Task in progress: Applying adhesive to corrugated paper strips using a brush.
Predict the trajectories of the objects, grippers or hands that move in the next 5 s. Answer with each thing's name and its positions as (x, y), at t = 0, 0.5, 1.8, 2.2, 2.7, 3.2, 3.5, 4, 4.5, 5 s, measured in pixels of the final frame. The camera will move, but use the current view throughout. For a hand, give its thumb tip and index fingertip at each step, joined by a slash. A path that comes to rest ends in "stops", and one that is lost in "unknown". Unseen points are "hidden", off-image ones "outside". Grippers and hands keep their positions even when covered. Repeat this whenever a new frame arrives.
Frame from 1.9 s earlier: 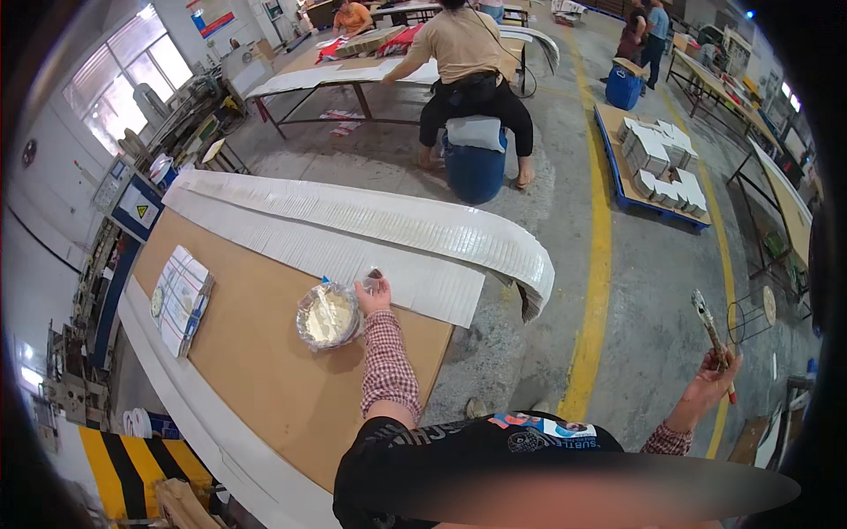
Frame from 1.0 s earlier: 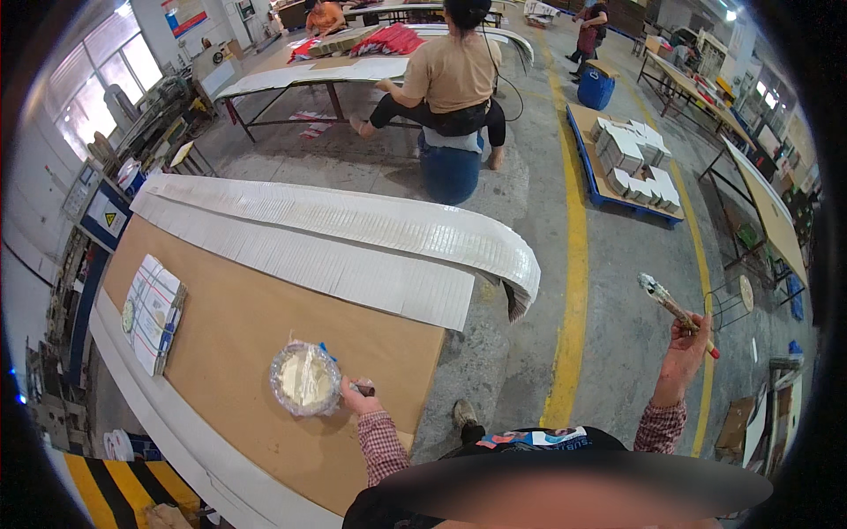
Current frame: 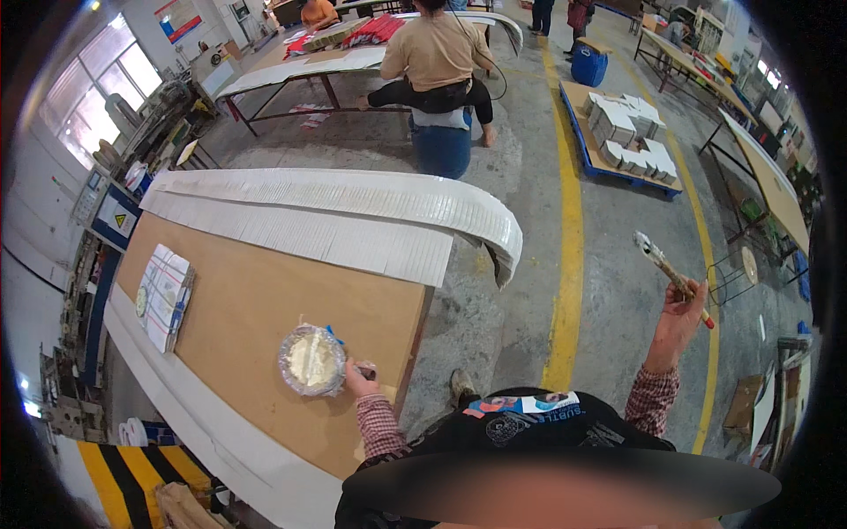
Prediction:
plastic-wrapped glue pot with handle: (312, 361) (347, 392) outside outside outside outside outside (172, 484) (154, 417) (183, 404)
wooden glue brush with red tip: (672, 275) (669, 278) (541, 380) (411, 376) (285, 496) (248, 508) (182, 466) (190, 386) (181, 416) (264, 510)
left hand: (347, 355)/(351, 364) (385, 408)/(386, 410) outside outside outside outside outside (222, 510)/(224, 505) (188, 449)/(192, 442) (219, 426)/(222, 423)
right hand: (702, 286)/(688, 280) (696, 286)/(685, 280) (608, 364)/(569, 372) (486, 357)/(447, 381) (306, 490)/(299, 498) (265, 516)/(256, 516) (188, 472)/(184, 477) (197, 407)/(194, 403) (188, 463)/(185, 444) outside

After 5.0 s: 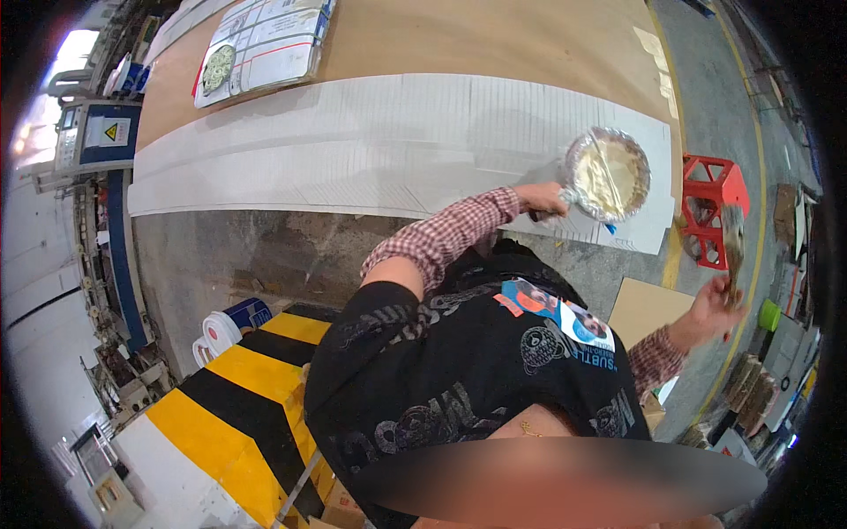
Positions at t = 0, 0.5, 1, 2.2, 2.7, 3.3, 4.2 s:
wooden glue brush with red tip: (735, 262) (718, 323) (723, 178) (345, 38) (365, 221) (279, 336) (276, 347)
left hand: (565, 214)/(560, 212) (592, 216)/(583, 219) (424, 177)/(429, 182) (219, 166)/(215, 154) (217, 155)/(218, 150) (250, 148)/(252, 141) (294, 152)/(296, 140)
right hand: (744, 308)/(736, 291) (720, 374)/(715, 351) (744, 236)/(731, 216) (372, 52)/(357, 57) (361, 298)/(350, 272) (264, 387)/(264, 363) (259, 388)/(265, 372)

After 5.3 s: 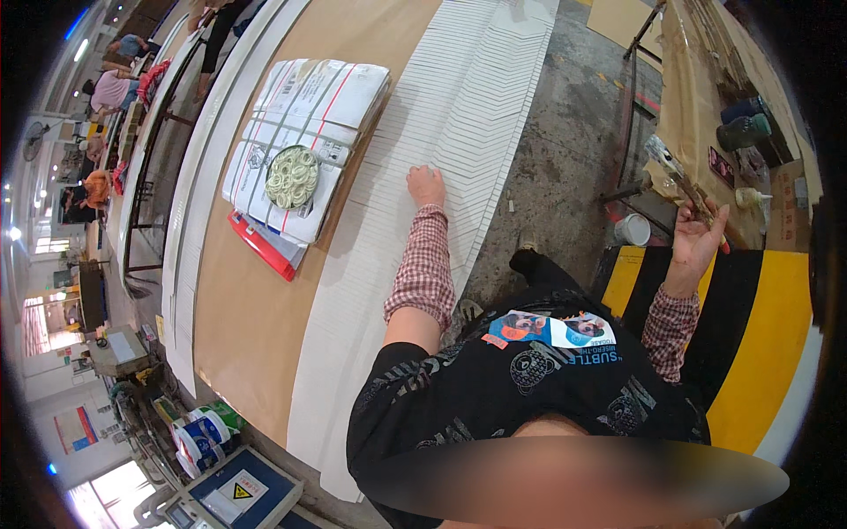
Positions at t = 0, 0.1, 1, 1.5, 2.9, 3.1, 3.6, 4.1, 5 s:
wooden glue brush with red tip: (686, 189) (687, 167) (668, 80) (607, 20) (537, 242) (564, 288) (567, 363) (545, 424) (573, 436)
left hand: (438, 171)/(426, 168) (437, 170)/(427, 169) (446, 138)/(441, 143) (446, 167)/(416, 163) (348, 402)/(342, 404) (345, 399)/(339, 400) (335, 403)/(323, 399) (346, 406)/(329, 399) (353, 388)/(343, 387)
right hand: (726, 207)/(706, 198) (724, 184)/(706, 175) (702, 86)/(685, 84) (646, 21)/(631, 24) (594, 248)/(570, 251) (612, 297)/(590, 297) (606, 380)/(590, 371) (581, 448)/(569, 431) (601, 464)/(594, 446)

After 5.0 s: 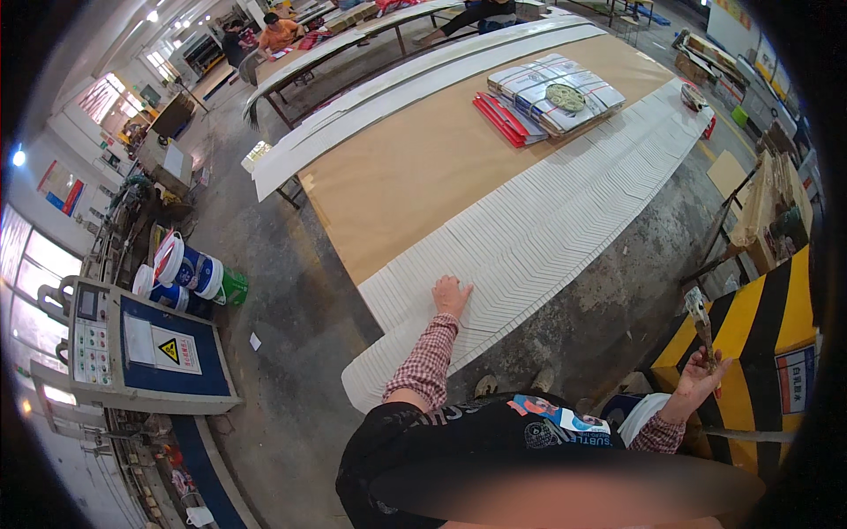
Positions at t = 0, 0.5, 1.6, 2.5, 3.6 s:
wooden glue brush with red tip: (704, 332) (685, 330) (687, 327) (690, 338) (690, 350)
right hand: (726, 358)/(716, 349) (707, 351)/(697, 341) (709, 348)/(697, 338) (710, 361)/(700, 349) (708, 374)/(698, 364)

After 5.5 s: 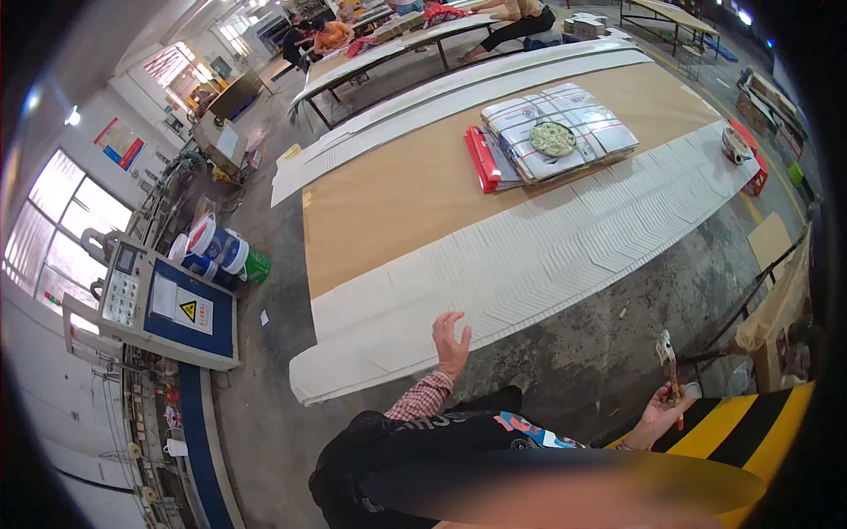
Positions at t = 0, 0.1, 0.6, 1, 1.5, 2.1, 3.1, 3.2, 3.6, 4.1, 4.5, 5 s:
wooden glue brush with red tip: (671, 373) (681, 355) (732, 316) (750, 269) (764, 228) (766, 194) (774, 178) (775, 179) (780, 174) (752, 134) (741, 130) (769, 152)
left hand: (469, 326)/(460, 313) (498, 319)/(491, 305) (599, 300)/(598, 286) (606, 283)/(602, 272) (637, 270)/(634, 263) (672, 255)/(668, 252) (709, 224)/(706, 222) (715, 224)/(712, 222) (728, 223)/(725, 222) (730, 212)/(728, 211) (729, 184)/(715, 174) (723, 177)/(717, 180)
right hand: (690, 394)/(681, 386) (701, 375)/(691, 368) (750, 333)/(741, 328) (766, 282)/(759, 279) (778, 235)/(771, 233) (779, 203)/(773, 200) (783, 186)/(779, 183) (783, 186)/(779, 184) (786, 175)/(780, 171) (757, 129)/(754, 128) (742, 125)/(741, 126) (775, 149)/(772, 149)

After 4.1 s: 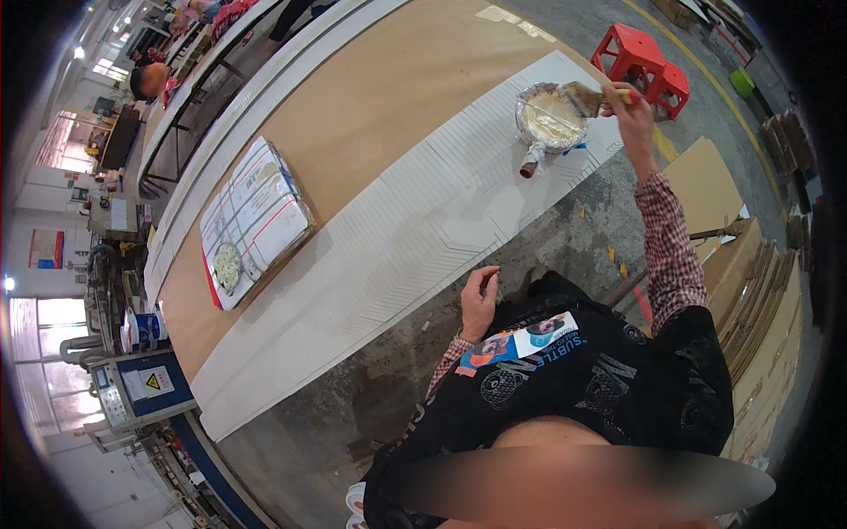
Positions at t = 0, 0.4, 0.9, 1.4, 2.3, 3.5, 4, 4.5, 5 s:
plastic-wrapped glue pot with handle: (551, 118) (551, 118) (552, 113) (559, 96) stops
wooden glue brush with red tip: (596, 98) (568, 90) (654, 119) (667, 128) (560, 86) (584, 84) (569, 72) (558, 78) (617, 84)
left hand: (493, 275)/(493, 268) (514, 211)/(489, 193) (536, 170)/(525, 173) (527, 144)/(522, 141) (536, 208)/(528, 189) (547, 208)/(542, 176) (542, 190)/(543, 172) (546, 190)/(547, 171) (549, 195)/(548, 176)
right hand: (610, 87)/(605, 84) (571, 80)/(573, 79) (674, 114)/(666, 111) (692, 126)/(685, 123) (555, 71)/(564, 76) (578, 57)/(579, 65) (565, 55)/(575, 61) (553, 58)/(561, 65) (649, 73)/(631, 75)

